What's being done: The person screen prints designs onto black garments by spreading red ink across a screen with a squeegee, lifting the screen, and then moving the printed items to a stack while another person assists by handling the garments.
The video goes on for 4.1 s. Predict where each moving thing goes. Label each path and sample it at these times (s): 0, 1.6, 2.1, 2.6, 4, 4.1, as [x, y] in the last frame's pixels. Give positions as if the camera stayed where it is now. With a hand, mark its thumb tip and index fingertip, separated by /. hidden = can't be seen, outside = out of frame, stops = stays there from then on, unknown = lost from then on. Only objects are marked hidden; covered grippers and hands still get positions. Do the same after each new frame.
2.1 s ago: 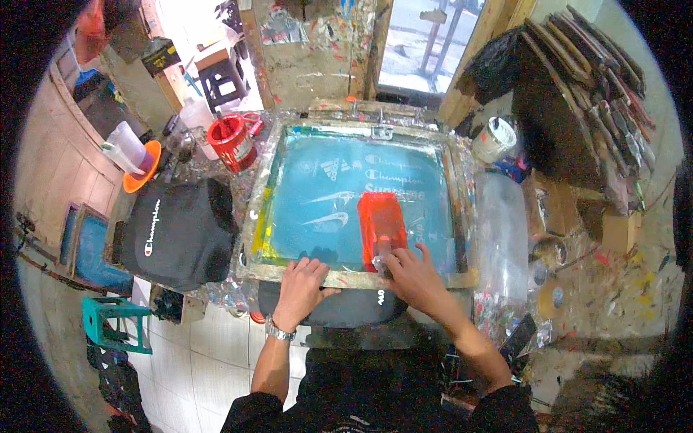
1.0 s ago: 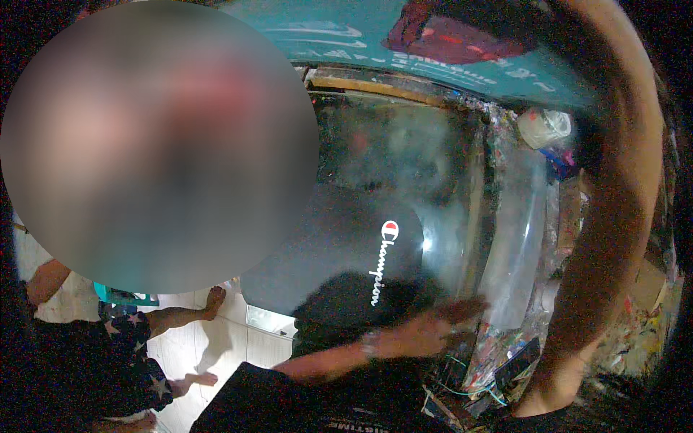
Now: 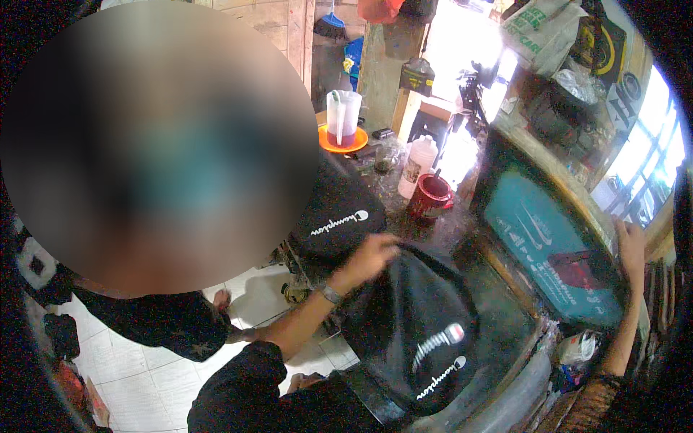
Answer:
wooden printing screen with blue mesh: [547, 247] hidden hidden hidden [466, 317] [465, 316]
clear plastic sheet: [518, 390] [479, 364] [505, 390] [529, 412] stops
black Champion fabric panel: [417, 303] [324, 214] stops
black Champion fabric panel: [428, 384] [418, 347] [407, 358] [396, 370] stops
left hand: [393, 251]/[396, 244] [389, 405]/[399, 375] unknown

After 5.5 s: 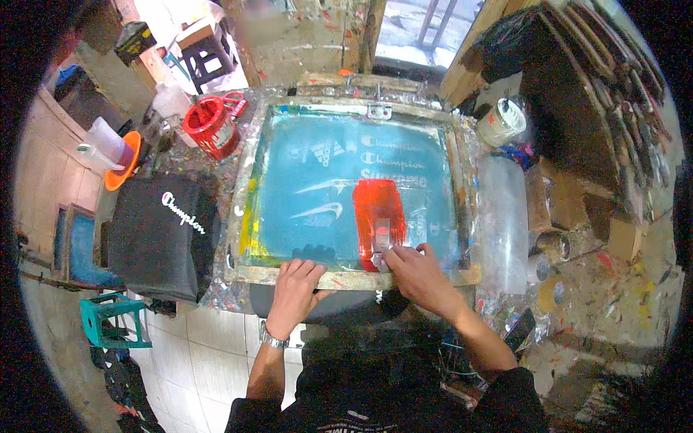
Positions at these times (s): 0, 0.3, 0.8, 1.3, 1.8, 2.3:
wooden printing screen with blue mesh: [353, 193] [358, 189] [358, 134] [385, 70] [365, 30] [355, 51]
black Champion fabric panel: [334, 304] [334, 304] [334, 304] [334, 304] [328, 259] [328, 267]
left hand: [329, 292]/[323, 270] [333, 289]/[323, 265] [361, 215]/[338, 197] [364, 265]/[362, 234] [274, 240]/[270, 216] [285, 256]/[293, 232]
right hand: [398, 270]/[387, 256] [392, 269]/[393, 254] [423, 112]/[457, 119] outside outside outside

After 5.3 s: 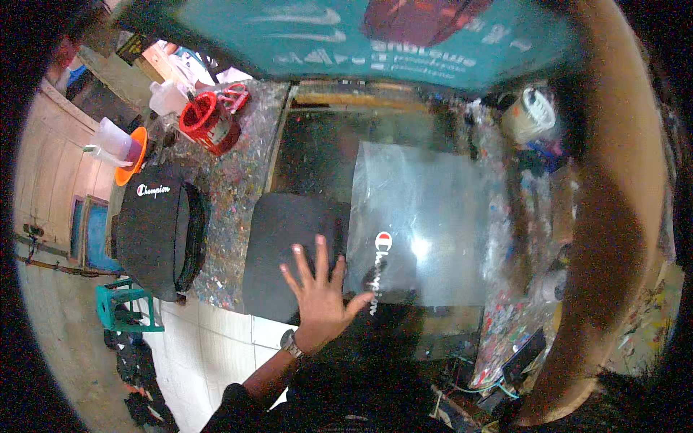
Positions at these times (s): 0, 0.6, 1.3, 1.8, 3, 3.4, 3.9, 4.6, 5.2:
wooden printing screen with blue mesh: [379, 38] [348, 150] [347, 192] [346, 195] [335, 186] [344, 187] [346, 195] [313, 144] [335, 28]
small squeegee: hidden hidden [378, 265] [384, 273] [390, 233] [381, 214] [380, 273] hidden hidden
black Champion fabric panel: [325, 263] [325, 263] [325, 263] [325, 263] [325, 263] [325, 263] [325, 263] [325, 263] [303, 270]
left hand: [368, 293]/[341, 256] [238, 192]/[220, 135] [315, 294]/[304, 271] [316, 294]/[306, 272] [320, 297]/[311, 274] [316, 299]/[308, 275] [316, 295]/[308, 270] [275, 232]/[224, 191] [254, 276]/[236, 253]
right hand: outside [386, 139]/[430, 130] [371, 288]/[374, 263] [430, 270]/[428, 250] [397, 239]/[395, 221] [393, 220]/[389, 209] [379, 291]/[384, 268] [374, 116]/[434, 117] outside

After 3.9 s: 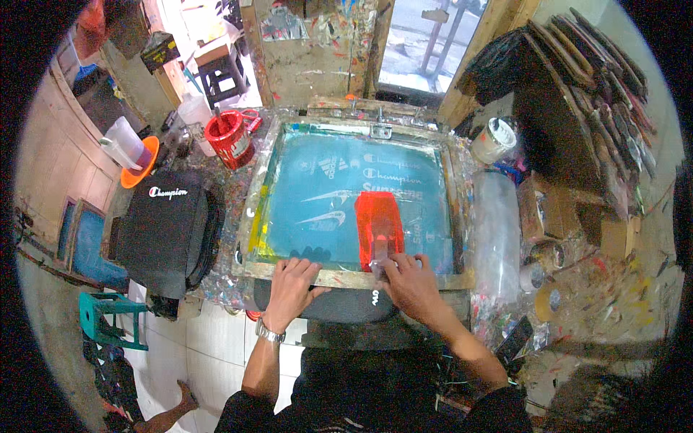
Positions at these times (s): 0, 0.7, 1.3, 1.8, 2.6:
wooden printing screen with blue mesh: [353, 204] [358, 143] [353, 73] [366, 77] [363, 70]
black Champion fabric panel: [330, 304] [330, 304] [315, 266] [157, 207] [140, 216]
black Champion fabric panel: hidden hidden [183, 249] [183, 249] [173, 237]
left hand: [324, 291]/[318, 268] [319, 207]/[291, 169] [270, 271]/[255, 250] [122, 243]/[120, 232] [200, 266]/[197, 243]
right hand: [380, 284]/[385, 262] [396, 129]/[427, 132] outside/[438, 10] [441, 8]/[450, 10] outside/[436, 3]

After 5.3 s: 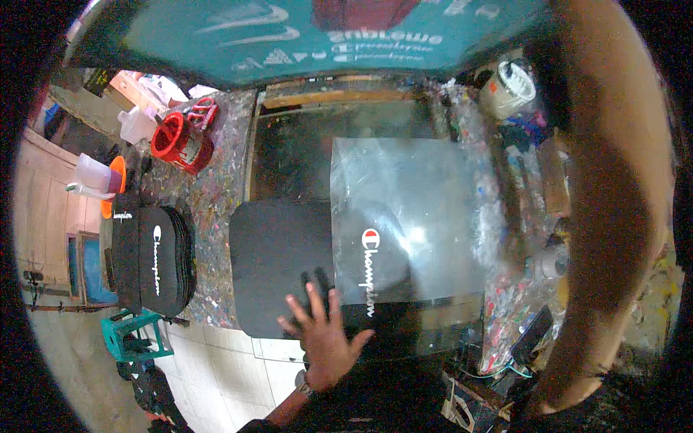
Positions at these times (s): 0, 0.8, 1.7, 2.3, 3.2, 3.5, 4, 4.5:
wooden printing screen with blue mesh: [336, 32] [361, 184] [331, 184] [331, 188] [325, 192] [292, 122] [303, 35] [336, 27]
small squeegee: hidden [370, 220] [368, 182] [370, 193] [366, 262] hidden hidden hidden
black Champion fabric panel: [319, 268] [319, 268] [319, 268] [319, 268] [319, 268] [319, 268] [321, 249] [172, 208]
left hand: [365, 322]/[327, 292] [277, 279]/[267, 256] [320, 303]/[302, 282] [316, 303]/[299, 281] [301, 304]/[275, 279] [280, 289]/[229, 265] [278, 309]/[251, 284] [112, 263]/[97, 245]
right hand: outside [346, 245]/[359, 224] [377, 189]/[374, 171] [382, 205]/[374, 184] [359, 276]/[371, 253] [344, 47]/[415, 58] outside outside

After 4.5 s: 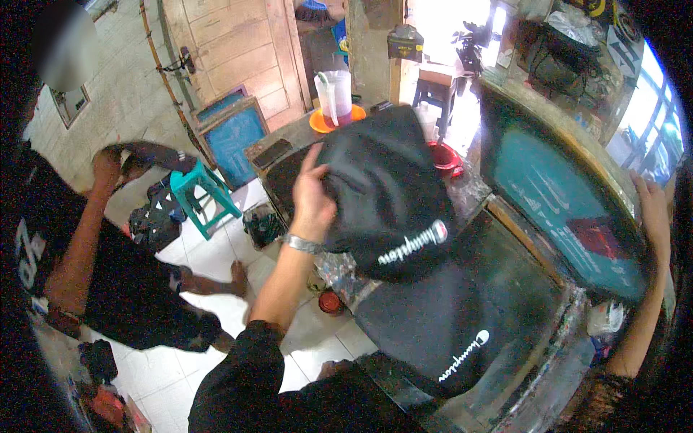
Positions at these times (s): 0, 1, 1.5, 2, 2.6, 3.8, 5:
wooden printing screen with blue mesh: [561, 206] [574, 222] [574, 222] [574, 221] [522, 286] [481, 291] [577, 230]
clear plastic sheet: [547, 384] [492, 345] [488, 346] [551, 398] [551, 398] [551, 398] [536, 364]
black Champion fabric panel: [384, 195] [317, 179] stops
left hand: [327, 168]/[324, 144] [418, 379]/[431, 351] [414, 382]/[426, 349] [431, 394]/[443, 351] [451, 278]/[485, 251] [406, 346]/[417, 325] [472, 424]/[490, 399]
right hand: [642, 193]/[637, 174] [632, 172]/[632, 180] unknown

